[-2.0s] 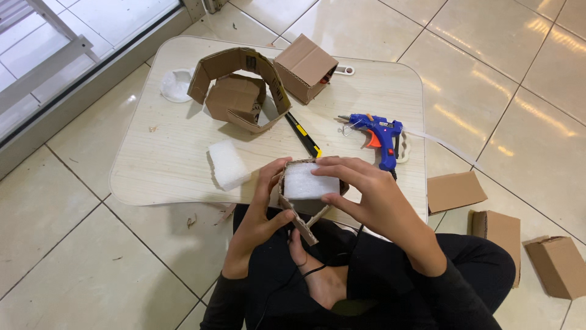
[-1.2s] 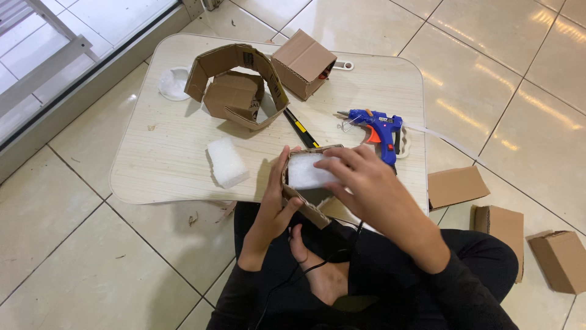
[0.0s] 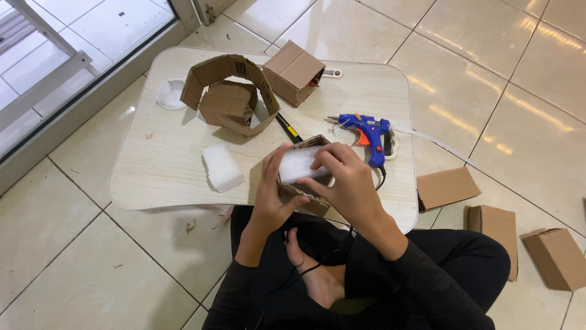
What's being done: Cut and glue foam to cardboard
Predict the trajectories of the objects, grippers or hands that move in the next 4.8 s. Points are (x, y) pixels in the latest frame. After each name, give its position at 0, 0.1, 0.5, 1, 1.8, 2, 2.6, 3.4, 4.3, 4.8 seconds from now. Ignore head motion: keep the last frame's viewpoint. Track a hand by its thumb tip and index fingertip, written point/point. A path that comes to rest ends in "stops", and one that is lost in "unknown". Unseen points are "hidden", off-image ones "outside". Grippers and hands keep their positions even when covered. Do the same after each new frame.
white foam block: (300, 166) (300, 166) (304, 167) (318, 167) (343, 198) (339, 208) (412, 194) (361, 214) (326, 213) (325, 176)
printed cardboard strip with green stripe: (305, 186) (305, 186) (306, 184) (299, 181) (301, 174) (300, 180) (315, 219) (300, 215) (295, 220) (296, 202)
left hand: (313, 197)/(283, 144) (313, 197)/(288, 148) (314, 204)/(302, 142) (288, 190)/(267, 146) (310, 209)/(265, 163) (305, 217)/(271, 159) (217, 211)/(238, 153) (287, 196)/(269, 151) (272, 172)/(279, 150) (327, 187)/(308, 154)
right hand: (304, 180)/(315, 170) (304, 180)/(315, 170) (316, 175)/(318, 169) (331, 178)/(336, 175) (353, 221)/(365, 167) (342, 226)/(340, 168) (431, 226)/(387, 166) (371, 218)/(343, 187) (334, 212)/(311, 205) (329, 191)/(337, 157)

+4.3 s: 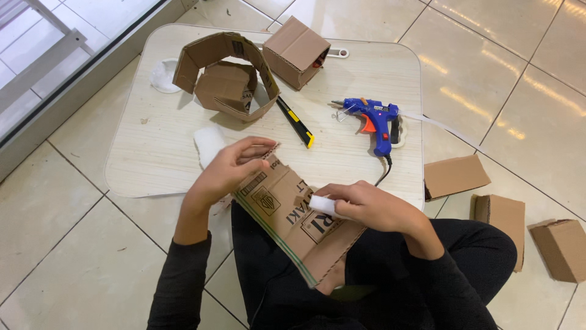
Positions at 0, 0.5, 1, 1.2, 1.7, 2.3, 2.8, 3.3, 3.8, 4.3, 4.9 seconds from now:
white foam block: (326, 206) (326, 169) (307, 172) (304, 151) (307, 153) (316, 184) (318, 163) (318, 170) (312, 165) stops
printed cardboard strip with green stripe: (293, 215) (295, 196) (299, 199) (293, 204) (302, 196) stops
blue hot glue gun: (376, 115) (376, 115) (376, 115) (376, 115) (376, 115) (377, 119) (396, 157) (392, 148) (399, 165) (401, 166) (394, 151)
left hand: (269, 164)/(278, 139) (328, 180)/(308, 145) (320, 176)/(314, 149) (298, 160)/(316, 142) (316, 158)/(318, 127) (298, 202)/(312, 138) (303, 169)/(293, 141) (304, 168)/(296, 142) (299, 164)/(291, 139) stops
right hand: (335, 207)/(311, 198) (330, 184)/(339, 147) (329, 202)/(318, 198) (325, 237)/(321, 234) (370, 184)/(372, 177) (361, 132)/(392, 128) (378, 183)/(400, 168) (379, 176)/(401, 156) (393, 191)/(413, 174) (395, 192)/(413, 175) (389, 178)/(407, 158)

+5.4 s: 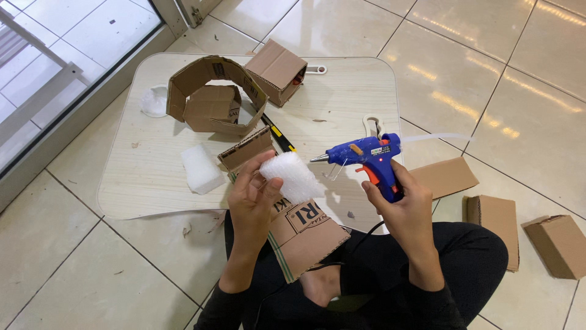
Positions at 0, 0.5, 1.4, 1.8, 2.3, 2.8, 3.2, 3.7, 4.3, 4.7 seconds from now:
white foam block: (292, 178) (279, 187) (288, 183) (294, 181) (297, 179) stops
blue hot glue gun: (371, 156) (359, 143) stops
left hand: (280, 179)/(270, 155) (265, 178)/(256, 157) (292, 167)/(279, 162) (291, 160)/(285, 164) (296, 156)/(285, 161) (290, 170)/(285, 160) (307, 201)/(287, 154) (307, 197)/(288, 154) (307, 199)/(285, 153) (306, 200)/(284, 152)
right hand: (366, 183)/(384, 164) (348, 162)/(377, 148) (335, 235)/(306, 225) (328, 232)/(309, 226) (321, 234)/(313, 227) (319, 234)/(311, 226) (321, 233)/(311, 225) (318, 232)/(313, 225) (316, 234)/(312, 225) (320, 230)/(311, 225)

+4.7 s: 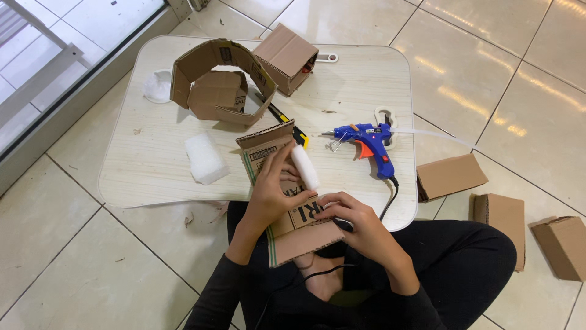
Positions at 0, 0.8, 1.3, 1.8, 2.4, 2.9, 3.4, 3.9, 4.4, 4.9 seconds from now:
left hand: (313, 193)/(292, 142) (312, 193)/(298, 144) (311, 200)/(282, 137) (298, 159)/(298, 147) (290, 170)/(295, 150) (301, 190)/(294, 148) (302, 190)/(294, 147) (300, 188)/(294, 147) (301, 190)/(294, 142) (304, 191)/(293, 144)
right hand: (327, 223)/(319, 219) (335, 198)/(325, 191) (304, 179)/(305, 158) (306, 178)/(307, 164) (307, 176)/(309, 168) (306, 174)/(312, 170) (304, 178)/(310, 169) (305, 178)/(310, 169) (305, 176)/(309, 155) (304, 176)/(306, 160)

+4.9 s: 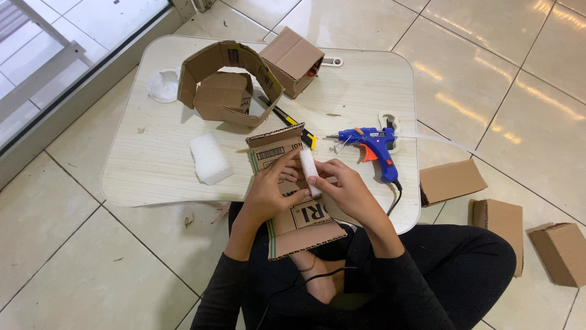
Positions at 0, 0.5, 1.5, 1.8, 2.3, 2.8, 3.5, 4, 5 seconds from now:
left hand: (309, 193)/(299, 147) (311, 193)/(300, 157) (288, 177)/(291, 158) (275, 165)/(244, 139) (261, 148)/(259, 136) (265, 162)/(266, 167) (268, 152)/(256, 144) (270, 153)/(255, 145) (269, 157)/(261, 151)
right hand: (309, 179)/(311, 163) (310, 181)/(313, 165) (308, 180)/(311, 167) (308, 180)/(310, 167) (311, 182)/(308, 150) (310, 176)/(306, 151) (305, 178)/(304, 150) (306, 182)/(324, 177) (314, 187)/(332, 191)

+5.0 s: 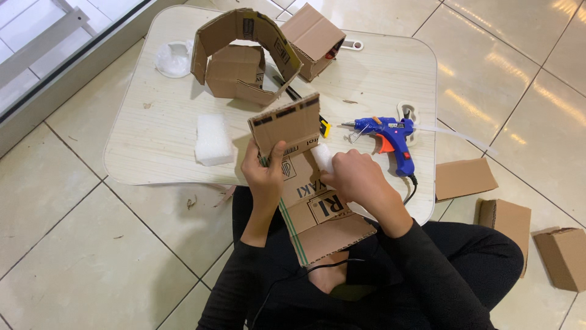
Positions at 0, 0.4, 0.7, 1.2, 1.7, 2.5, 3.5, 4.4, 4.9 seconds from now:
white foam block: (323, 159) (323, 158) (327, 165) (333, 178) (327, 179) (323, 197) stops
printed cardboard strip with green stripe: (300, 183) (313, 200) (320, 200) (315, 198) (306, 201) (297, 207) stops
blue hot glue gun: (390, 132) (390, 132) (390, 132) (390, 132) (385, 134) (375, 145) (373, 145) (375, 145) (380, 140)
left hand: (282, 141)/(273, 134) (295, 155)/(288, 148) (303, 156)/(305, 144) (295, 152)/(298, 140) (289, 139)/(285, 128) (288, 150)/(282, 134) stops
right hand: (324, 176)/(343, 181) (323, 174)/(341, 184) (322, 169)/(339, 178) (370, 166)/(380, 170) (374, 144)/(408, 140) (371, 167)/(394, 144) (378, 163)/(398, 144) (383, 165)/(403, 146) (378, 167)/(401, 142)

